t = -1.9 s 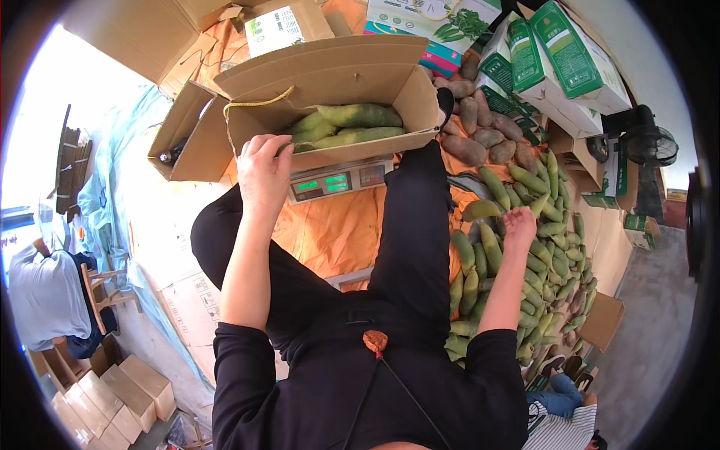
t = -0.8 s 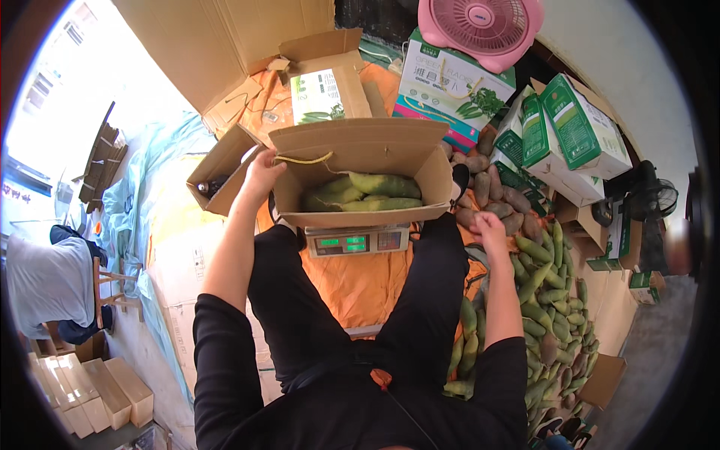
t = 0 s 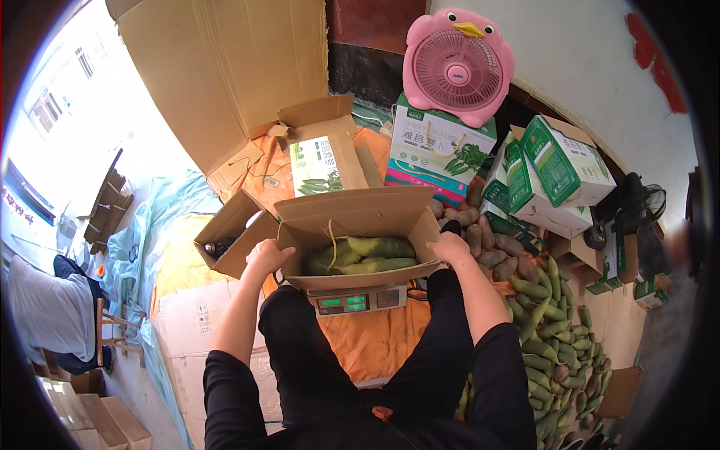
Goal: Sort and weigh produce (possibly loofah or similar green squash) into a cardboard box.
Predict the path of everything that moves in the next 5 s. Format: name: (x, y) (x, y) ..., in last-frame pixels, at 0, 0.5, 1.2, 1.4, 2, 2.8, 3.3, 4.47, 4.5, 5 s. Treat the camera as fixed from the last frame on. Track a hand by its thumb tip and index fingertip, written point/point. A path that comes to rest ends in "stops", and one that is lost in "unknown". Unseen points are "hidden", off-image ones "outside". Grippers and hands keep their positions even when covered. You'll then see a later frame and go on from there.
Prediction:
cardboard box of green radishes: (358, 238) (355, 231) (202, 286) (197, 355) (251, 431) (233, 396) hidden hidden hidden hidden
green and white carton with rope handles: (567, 161) (567, 161) (567, 161) (567, 161) (567, 161) (567, 161) (567, 161) (564, 170) (564, 170) (585, 189)
left hand: (295, 250)/(278, 247) (280, 234)/(271, 235) (146, 342)/(148, 343) (163, 406)/(163, 408) outside (277, 360)/(273, 357) (266, 363)/(263, 361) (356, 288)/(358, 279) (356, 288)/(358, 279) (350, 291)/(353, 285)
right hand: (427, 246)/(440, 253) (433, 232)/(440, 232) (274, 256)/(286, 255) (246, 316)/(252, 314) (245, 361)/(252, 357) (411, 257)/(411, 261) (489, 221)/(493, 213) (525, 157)/(536, 150) (526, 158)/(537, 151) (586, 197)/(592, 197)

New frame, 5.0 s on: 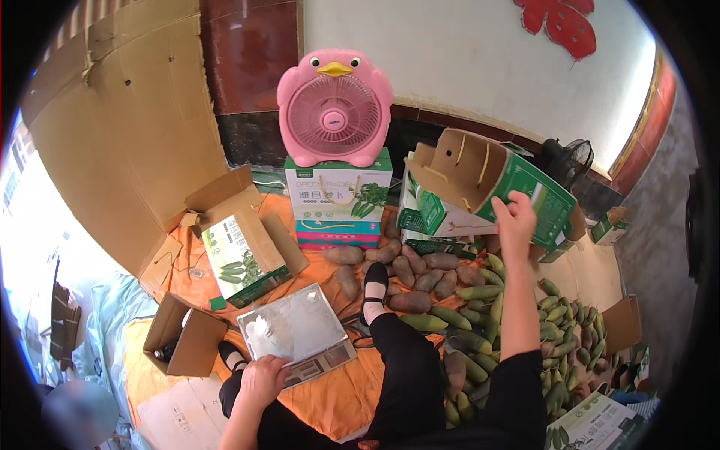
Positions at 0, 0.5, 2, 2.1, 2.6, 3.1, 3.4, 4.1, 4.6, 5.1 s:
green and white carton with rope handles: (495, 189) (365, 257) (285, 314) (285, 319) (277, 321) stops
white carton with radish picture: (591, 425) (591, 425) (591, 425) (591, 425) (442, 274) (438, 271) (433, 274) (498, 337) (489, 358) (490, 357)
left hand: (287, 370)/(288, 363) (226, 348)/(226, 339) (261, 359)/(265, 347) (263, 363)/(268, 352) (255, 367)/(260, 359) (259, 366)/(266, 358) stops
right hand: (496, 200)/(504, 196) (470, 281)/(470, 269) (429, 346)/(428, 341) (436, 348)/(436, 344) (452, 305)/(471, 299) (483, 254)/(500, 233) (429, 232)/(430, 213) (484, 300)/(494, 284) (477, 361)/(482, 345) (479, 373)/(484, 356)

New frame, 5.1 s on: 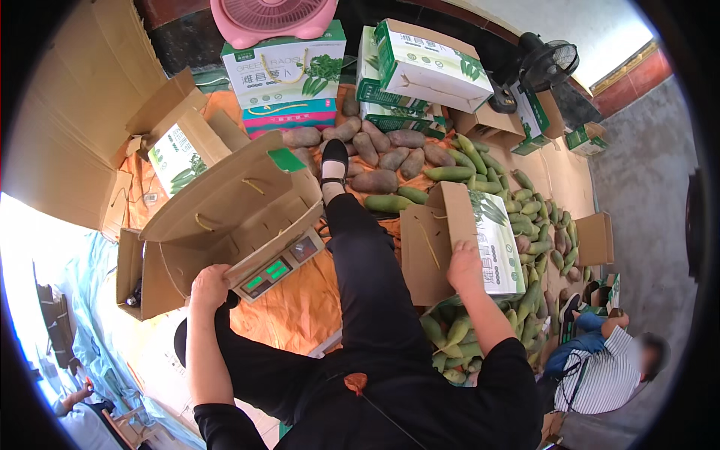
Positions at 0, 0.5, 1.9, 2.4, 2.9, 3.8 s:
white carton with radish picture: (467, 245) (481, 229) (355, 20) (72, 119) (125, 134) (167, 146)
left hand: (226, 282)/(230, 271) (234, 272)/(225, 246) (290, 229)/(240, 169) (89, 186)/(90, 171) (120, 193)/(120, 190) (176, 212)/(167, 202)
right hand: (457, 262)/(462, 243) (534, 234)/(529, 220) (535, 51)/(537, 38) outside (146, 77)/(155, 69) (222, 160)/(221, 137)

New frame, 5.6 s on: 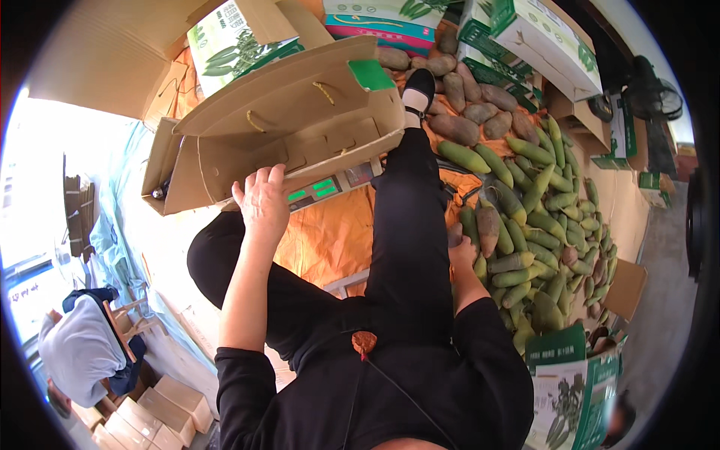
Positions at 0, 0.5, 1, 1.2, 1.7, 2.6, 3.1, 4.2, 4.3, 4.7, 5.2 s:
brown radish: (454, 234) (462, 228) (381, 94) (309, 125) (361, 132) stops
green radish: hidden hidden hidden hidden hidden hidden hidden (264, 152) (289, 161) (303, 151) (303, 151)
left hand: (282, 192)/(281, 167) (276, 184)/(282, 178) (271, 185)/(275, 178) (273, 184)/(276, 179) (270, 182)/(274, 178) (271, 191)/(275, 189) (283, 181)/(290, 177) (281, 180)/(284, 180) (280, 178)/(283, 178) stops
right hand: (446, 250)/(466, 235) (454, 238)/(464, 234) (391, 131)/(395, 80) (328, 139)/(318, 103) (400, 107)/(397, 91) (429, 237)/(446, 223) (445, 232)/(458, 228) (297, 150)/(290, 136) (298, 156)/(288, 141) (472, 131)/(475, 117) (480, 228)/(502, 217)

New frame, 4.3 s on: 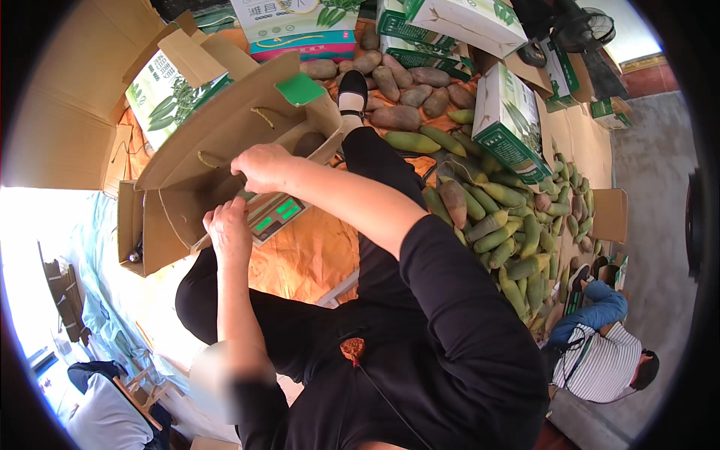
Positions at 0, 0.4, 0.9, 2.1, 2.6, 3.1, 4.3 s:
green radish: (244, 193) (254, 181) stops
reddish-brown radish: (453, 201) (453, 201) (450, 192) (306, 92) (230, 186) (214, 194) (214, 194)
right hand: (250, 186)/(238, 175) (405, 114)/(405, 100) (445, 204)/(463, 186) (330, 138)/(335, 53) (249, 195)/(230, 166) (245, 166)/(231, 145) (420, 209)/(419, 192)

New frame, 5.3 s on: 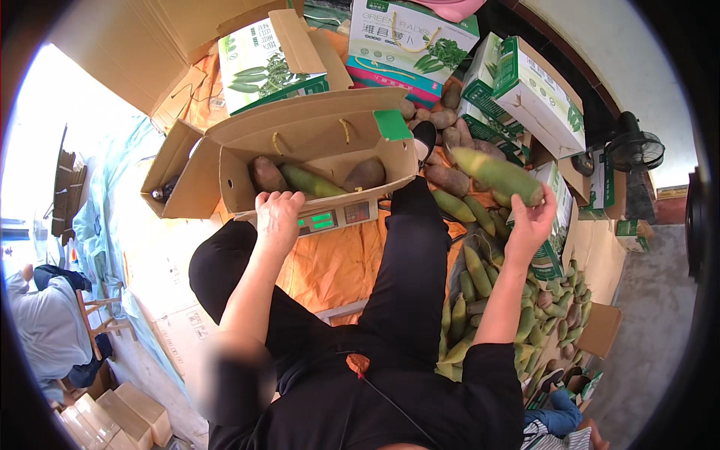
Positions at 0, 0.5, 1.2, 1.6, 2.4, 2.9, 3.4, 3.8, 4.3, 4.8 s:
green radish: (497, 175) (348, 158) stops
green radish: hidden hidden hidden (465, 287) (443, 283) (485, 169) (326, 169) (339, 170) stops
left hand: (291, 210)/(296, 207) (294, 211)/(299, 205) (287, 205)/(290, 204) (289, 208)/(291, 201) (289, 209)/(293, 203) (293, 206)/(297, 205) (294, 209)/(299, 207) (290, 207)/(292, 202) (287, 209)/(290, 202) (287, 221)/(289, 191)
right hand: (516, 196)/(541, 183) (358, 161)/(378, 133) (463, 211)/(465, 204) (441, 309)/(449, 306) (435, 290)/(449, 274) (471, 186)/(512, 142) (332, 164)/(333, 118) (457, 210)/(464, 199) (430, 303)/(443, 295) (431, 300)/(434, 301)

